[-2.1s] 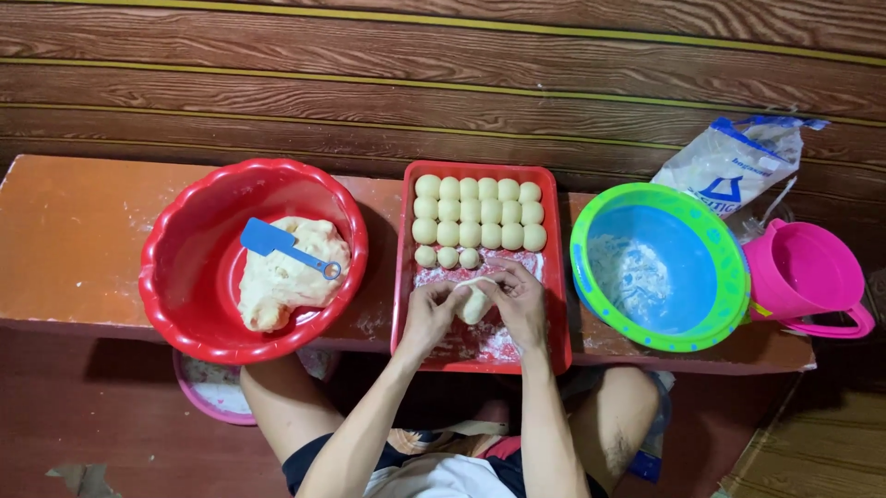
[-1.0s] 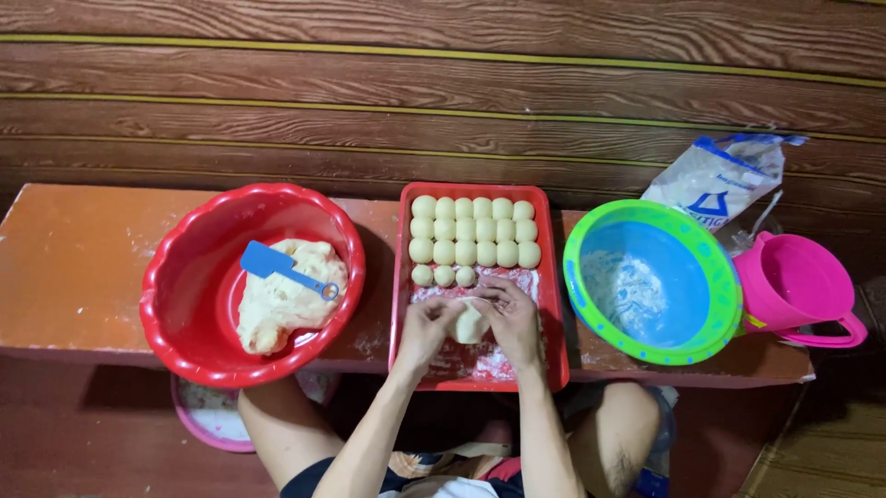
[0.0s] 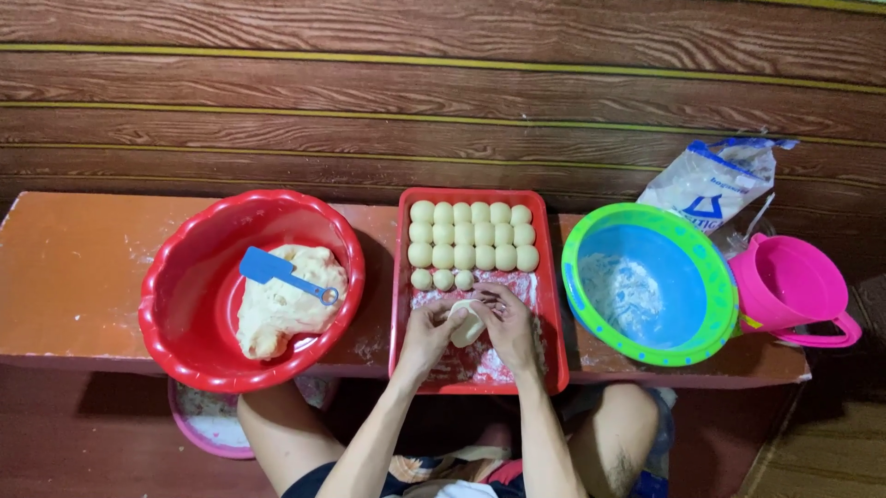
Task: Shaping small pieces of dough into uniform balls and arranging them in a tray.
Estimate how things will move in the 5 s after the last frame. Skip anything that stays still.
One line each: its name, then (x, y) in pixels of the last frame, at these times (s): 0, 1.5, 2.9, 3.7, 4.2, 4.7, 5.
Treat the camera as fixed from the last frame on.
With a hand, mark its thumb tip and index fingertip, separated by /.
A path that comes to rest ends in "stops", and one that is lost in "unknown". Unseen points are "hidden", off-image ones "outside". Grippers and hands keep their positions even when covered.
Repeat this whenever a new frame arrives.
small piece of dough: (467, 324) (471, 334) (454, 307) (467, 295) (436, 311) stops
left hand: (461, 307)/(462, 302) (463, 314)/(459, 306) (447, 303)/(443, 280) (411, 276)/(450, 268) (374, 284)/(436, 256) (374, 285)/(438, 260) (382, 283)/(443, 261)
right hand: (471, 304)/(476, 283) (465, 308)/(471, 280) (465, 312)/(463, 289) (472, 291)/(464, 267) (433, 344)/(438, 320) (444, 334)/(445, 327) (443, 319)/(455, 306)

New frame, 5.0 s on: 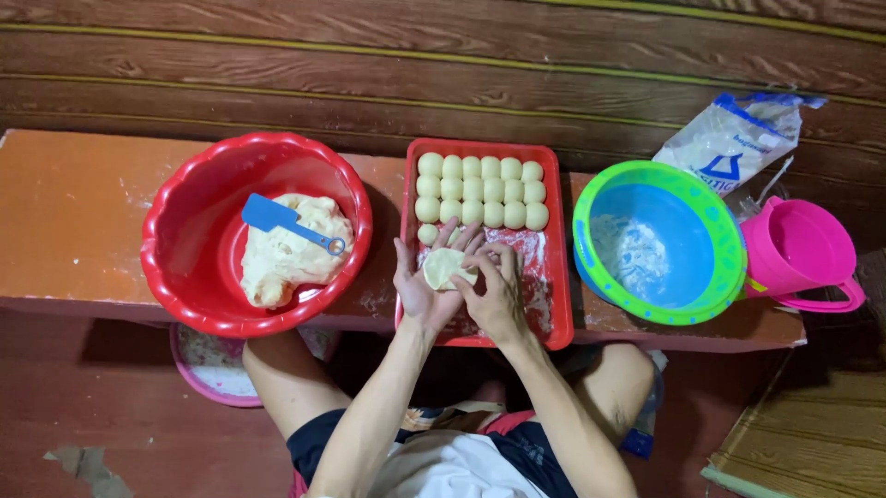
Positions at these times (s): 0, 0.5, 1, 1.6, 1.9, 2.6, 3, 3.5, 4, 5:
small piece of dough: (447, 270) (454, 274) (454, 275) (460, 279) (459, 282) (457, 274) (458, 281) (457, 276) (458, 284) (468, 296)
left hand: (389, 235)/(451, 215) (391, 239)/(460, 218) (390, 240)/(461, 222) (398, 239)/(477, 228) (413, 237)/(482, 229) (400, 239)/(474, 224) (417, 234)/(484, 232) (426, 229)/(485, 230) (435, 236)/(492, 241) (444, 241)/(503, 249)
right hand: (450, 273)/(463, 261) (457, 284)/(502, 233) (478, 292)/(483, 266) (487, 281)/(477, 277) (469, 286)/(472, 293) (462, 303)/(469, 292) (465, 299)/(474, 299) (466, 283)/(475, 295) (460, 281)/(474, 291) (462, 277)/(473, 280)

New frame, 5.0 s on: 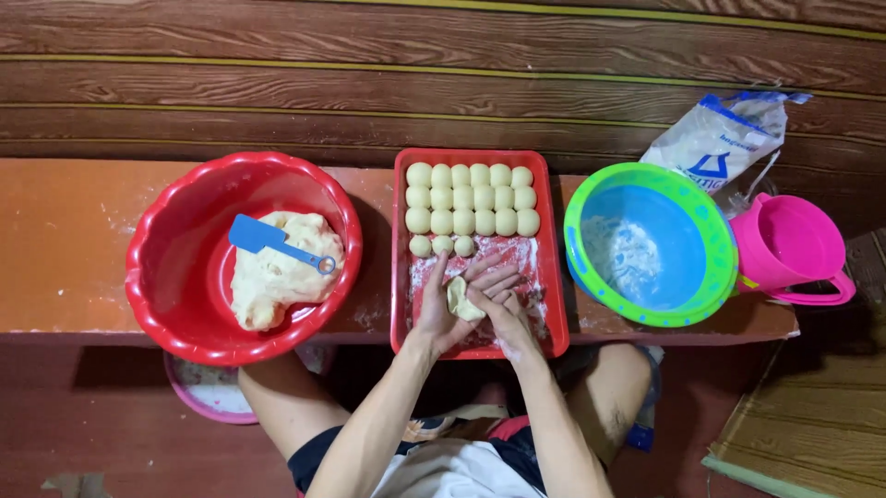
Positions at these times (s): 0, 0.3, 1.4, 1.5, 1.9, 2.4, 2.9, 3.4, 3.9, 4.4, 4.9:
small piece of dough: (464, 299) (466, 295) (471, 298) (469, 297) (465, 292) (474, 287) (469, 280) (467, 282) (458, 286) (461, 286) (475, 288)
left hand: (437, 246)/(498, 249) (428, 240)/(499, 246) (439, 247)/(508, 262) (434, 248)/(505, 253) (411, 247)/(493, 242) (413, 244)/(496, 243) (402, 244)/(487, 236) (419, 243)/(480, 242) (416, 246)/(473, 243) (443, 246)/(478, 245) (442, 248)/(498, 261)
right hand: (457, 280)/(469, 281) (466, 267)/(469, 273) (460, 266)/(475, 282) (453, 274)/(468, 290) (458, 283)/(471, 282) (459, 289)/(479, 273) (456, 294)/(479, 267) (459, 284)/(479, 257) (437, 305)/(477, 261) (463, 293)/(470, 266) (454, 291)/(463, 296)

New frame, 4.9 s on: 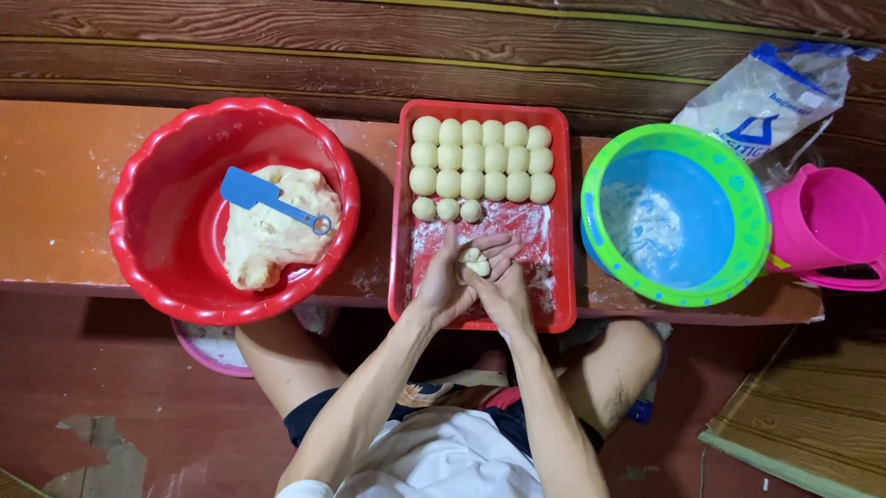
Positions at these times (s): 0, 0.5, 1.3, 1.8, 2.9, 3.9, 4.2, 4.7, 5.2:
left hand: (442, 217)/(503, 233) (436, 211)/(499, 225) (426, 222)/(493, 231) (458, 222)/(503, 238) (414, 215)/(503, 220) (434, 219)/(507, 232) (429, 217)/(497, 229) (430, 216)/(498, 234) (443, 220)/(490, 235)
right hand: (453, 263)/(463, 269) (455, 266)/(457, 271) (456, 264)/(458, 261) (481, 240)/(477, 255) (455, 263)/(469, 258) (468, 260)/(496, 237) (461, 261)/(484, 234) (456, 266)/(489, 235) (446, 261)/(491, 234)

